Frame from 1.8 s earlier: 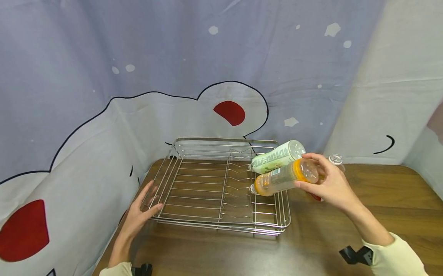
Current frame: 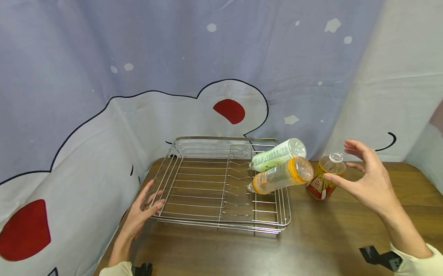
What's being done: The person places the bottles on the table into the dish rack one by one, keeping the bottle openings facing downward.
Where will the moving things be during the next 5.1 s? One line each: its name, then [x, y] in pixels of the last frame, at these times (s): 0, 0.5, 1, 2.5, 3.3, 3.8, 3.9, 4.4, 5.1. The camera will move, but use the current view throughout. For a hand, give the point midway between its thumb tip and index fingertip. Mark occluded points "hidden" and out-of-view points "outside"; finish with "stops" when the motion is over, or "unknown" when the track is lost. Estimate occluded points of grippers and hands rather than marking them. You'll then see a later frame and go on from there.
bottle with red and yellow label: [326, 177] [326, 177] [326, 177] [323, 175] [332, 174] [344, 172] [347, 170] [357, 166] [368, 162]
right hand: [330, 159] [360, 171] [343, 188] [316, 187] [325, 186] [332, 184] [335, 184] [343, 180] [347, 176]

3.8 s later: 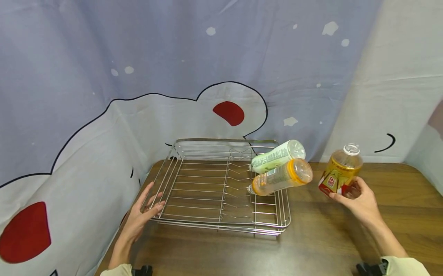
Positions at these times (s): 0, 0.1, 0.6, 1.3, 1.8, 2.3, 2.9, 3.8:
bottle with red and yellow label: [340, 172] [342, 171] [351, 165] [354, 160] [348, 158] [339, 156] [315, 165] [302, 173]
left hand: [155, 192] [155, 192] [155, 192] [155, 191] [150, 187] [166, 182] [209, 180] [237, 184]
right hand: [332, 185] [334, 185] [342, 182] [346, 177] [341, 175] [334, 174] [319, 178] [316, 180]

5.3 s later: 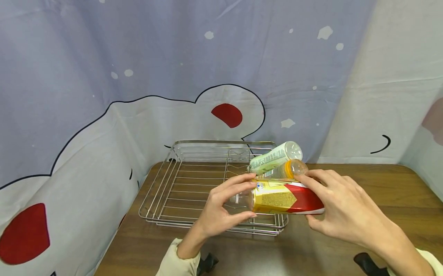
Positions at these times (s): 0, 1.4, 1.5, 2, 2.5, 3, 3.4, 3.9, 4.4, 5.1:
bottle with red and yellow label: [278, 198] [277, 198] [279, 200] [281, 202] [278, 202] [287, 198] [296, 193] [307, 196] [301, 202] [290, 204]
left hand: [254, 199] [246, 199] [247, 201] [247, 203] [246, 202] [208, 183] [172, 175] [148, 178] [145, 185] [155, 191]
right hand: [298, 195] [308, 199] [308, 199] [306, 198] [308, 201] [317, 199] [327, 195] [336, 197] [326, 201] [307, 201]

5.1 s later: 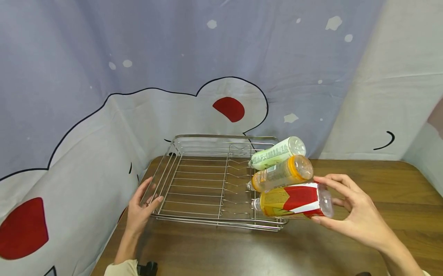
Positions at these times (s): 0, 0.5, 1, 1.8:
bottle with red and yellow label: [293, 202] [287, 202] [283, 205] [277, 205]
right hand: [311, 198] [301, 199] [292, 201] [283, 200]

